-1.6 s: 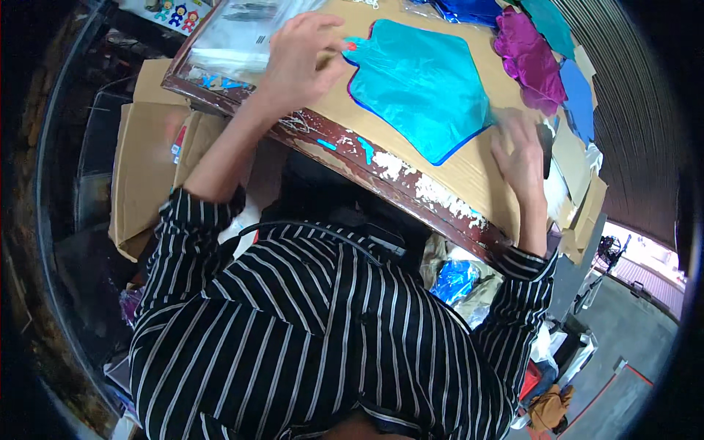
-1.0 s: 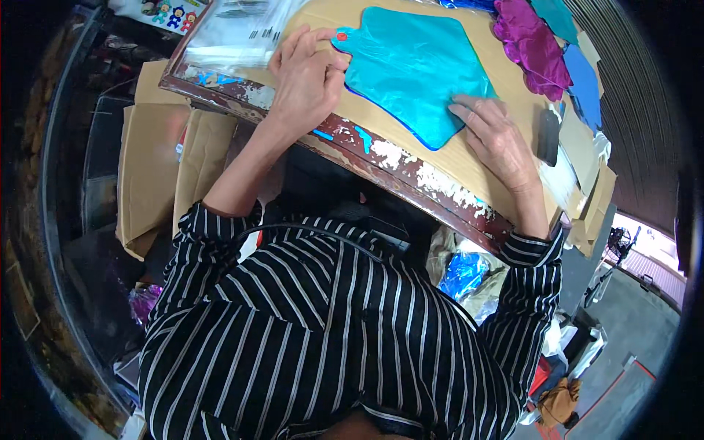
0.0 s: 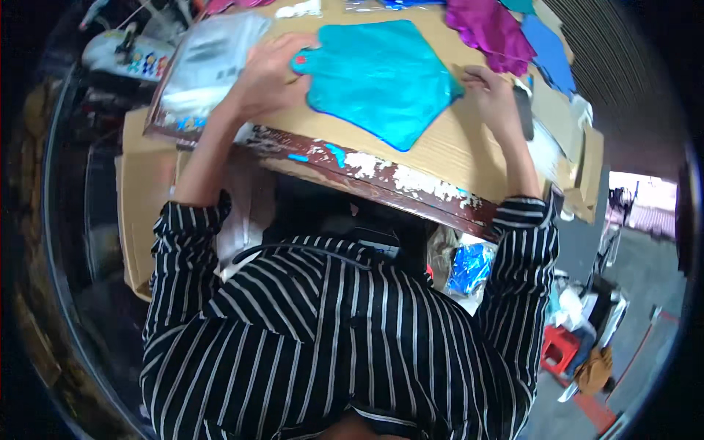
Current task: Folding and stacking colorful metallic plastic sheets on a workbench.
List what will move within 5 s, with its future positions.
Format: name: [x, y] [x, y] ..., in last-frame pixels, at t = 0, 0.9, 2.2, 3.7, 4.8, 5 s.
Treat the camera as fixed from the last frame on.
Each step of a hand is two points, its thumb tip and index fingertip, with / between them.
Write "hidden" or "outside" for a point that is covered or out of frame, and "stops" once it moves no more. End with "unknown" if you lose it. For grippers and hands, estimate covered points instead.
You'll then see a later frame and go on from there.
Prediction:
stack of teal and pink foil balloons: [380, 79] [381, 82] [377, 83] [383, 86] [389, 94] [393, 96]
left hand: [308, 72]/[315, 50] [304, 74]/[316, 52] [300, 72]/[317, 49] [342, 114]/[348, 93] [342, 123]/[334, 97] [349, 125]/[338, 108]
right hand: [472, 81]/[465, 66] [456, 84]/[456, 75] [424, 113]/[416, 101] [429, 120]/[413, 101] [444, 135]/[441, 137] [447, 140]/[445, 141]

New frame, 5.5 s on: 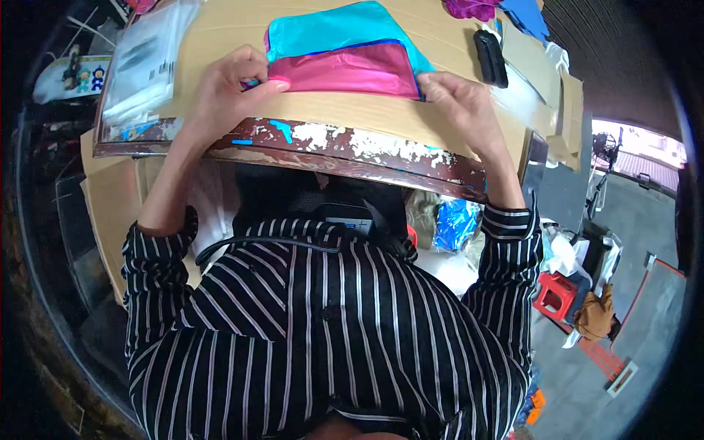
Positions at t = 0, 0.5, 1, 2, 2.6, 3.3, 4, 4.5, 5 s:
stack of teal and pink foil balloons: [343, 57] [341, 61] [350, 58] [371, 53] [362, 62] [365, 54] [365, 56] [351, 64] [341, 67]
left hand: [283, 87]/[257, 86] [279, 82]/[254, 81] [284, 73]/[270, 68] [354, 101]/[384, 80] [313, 81]/[346, 58] [347, 90]/[366, 79] [346, 91]/[364, 82] [339, 87]/[352, 76] [286, 76]/[299, 61]
right hand: [420, 88]/[417, 85] [408, 99]/[413, 95] [419, 95]/[419, 91] [346, 164]/[367, 101] [380, 164]/[402, 107] [404, 42]/[412, 21] [375, 13]/[378, 8] [382, 77]/[375, 63] [385, 94]/[373, 72]

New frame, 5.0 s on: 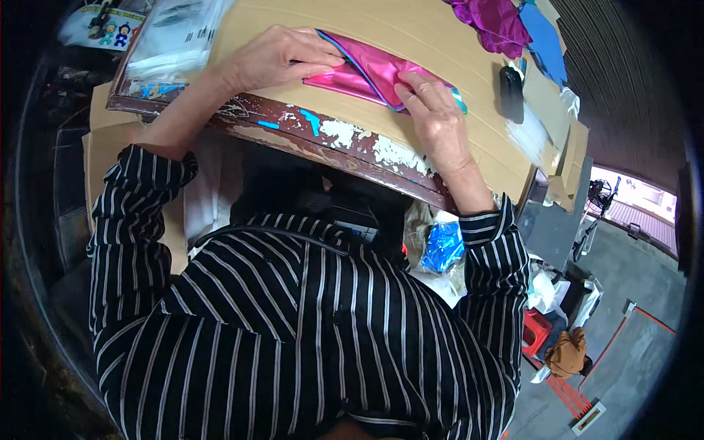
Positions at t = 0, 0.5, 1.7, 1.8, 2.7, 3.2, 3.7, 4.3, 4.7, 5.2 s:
stack of teal and pink foil balloons: [376, 75] [372, 73] [378, 69] [379, 66] [370, 75] [382, 82] [382, 81] [389, 83] [381, 84] [371, 72]
left hand: [322, 71]/[338, 60] [320, 71]/[336, 59] [318, 67]/[335, 55] [318, 67]/[337, 56] [311, 70]/[328, 55] [359, 79]/[400, 76] [358, 84]/[394, 81] [353, 81]/[392, 84] [357, 84]/[397, 84] [298, 82]/[316, 54]
right hand: [411, 108]/[404, 86] [416, 107]/[407, 85] [417, 68]/[426, 56] [419, 64]/[427, 53] [419, 112]/[407, 89] [413, 113]/[405, 94] [412, 122]/[410, 98] [423, 120]/[455, 86] [406, 92]/[404, 78] [401, 89]/[400, 71]

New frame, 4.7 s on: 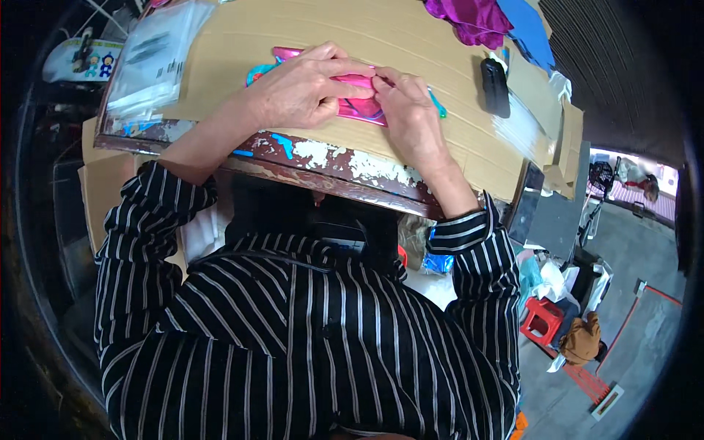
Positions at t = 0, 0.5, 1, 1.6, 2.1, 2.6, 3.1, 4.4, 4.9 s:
stack of teal and pink foil balloons: [354, 93] [341, 83] [363, 80] [364, 82] [361, 63] [362, 72] [373, 72] [357, 86] [360, 83]
left hand: [329, 96]/[370, 90] [268, 103]/[282, 73] [334, 45]/[347, 28] [359, 38]/[372, 23] [363, 115]/[367, 99] [372, 144]/[387, 106] [383, 154]/[375, 116] [355, 44]/[372, 28] [323, 84]/[347, 75]
right hand: [381, 97]/[376, 83] [376, 96]/[371, 77] [377, 91]/[379, 76] [366, 101]/[361, 63] [363, 102]/[358, 63] [376, 85]/[368, 38] [381, 13]/outside [371, 107]/[357, 76] [373, 109]/[359, 81]

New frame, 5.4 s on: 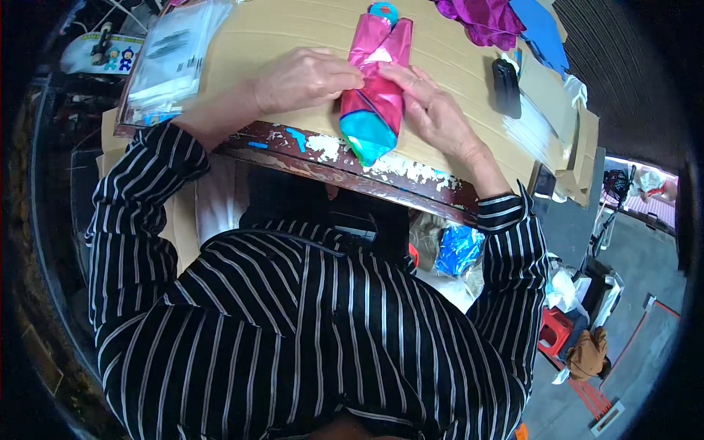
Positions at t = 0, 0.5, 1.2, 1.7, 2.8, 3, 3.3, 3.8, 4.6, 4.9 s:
stack of teal and pink foil balloons: [376, 84] [376, 99] [370, 85] [372, 72] [373, 73] [373, 74] [371, 74] [374, 75] [367, 77] [364, 77]
left hand: [340, 90]/[360, 81] [337, 109]/[358, 99] [331, 117]/[339, 106] [342, 103]/[329, 101] [380, 104]/[367, 41] stops
right hand: [394, 104]/[379, 78] [407, 116]/[397, 103] [400, 125]/[400, 114] [394, 110]/[404, 116] [383, 76]/[387, 92] [384, 73]/[386, 86] [384, 68]/[385, 79] [395, 100]/[408, 107] [387, 64]/[400, 72] [390, 66]/[399, 68]

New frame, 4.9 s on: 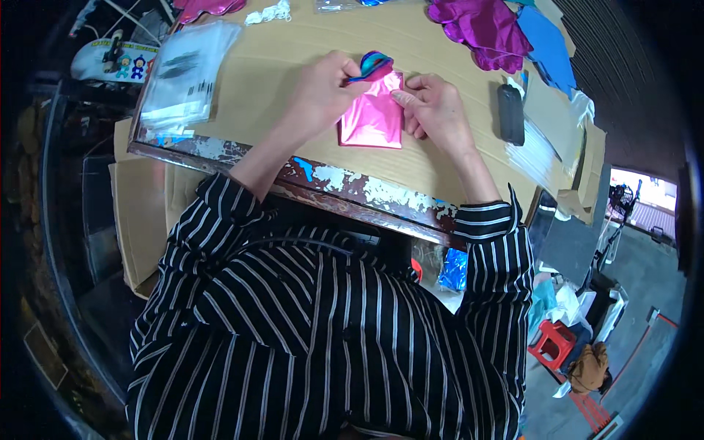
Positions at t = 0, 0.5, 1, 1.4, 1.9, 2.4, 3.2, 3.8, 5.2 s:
stack of teal and pink foil balloons: [372, 104] [386, 114] [395, 122] [361, 118] [363, 138] [369, 136] [371, 136] [371, 119] [398, 130]
left hand: [364, 91]/[350, 82] [375, 110]/[369, 80] [362, 124]/[366, 99] [379, 139]/[381, 111] [370, 172]/[379, 136] [377, 174]/[384, 133] [379, 171]/[387, 137] [388, 143]/[390, 113] [399, 146]/[403, 129]
right hand: [397, 94]/[406, 95] [415, 119]/[415, 113] [430, 128]/[428, 122] [404, 131]/[399, 121] [410, 142]/[401, 135] [406, 138]/[404, 132] [395, 137]/[407, 151] [402, 139]/[410, 129] [434, 141]/[433, 125]

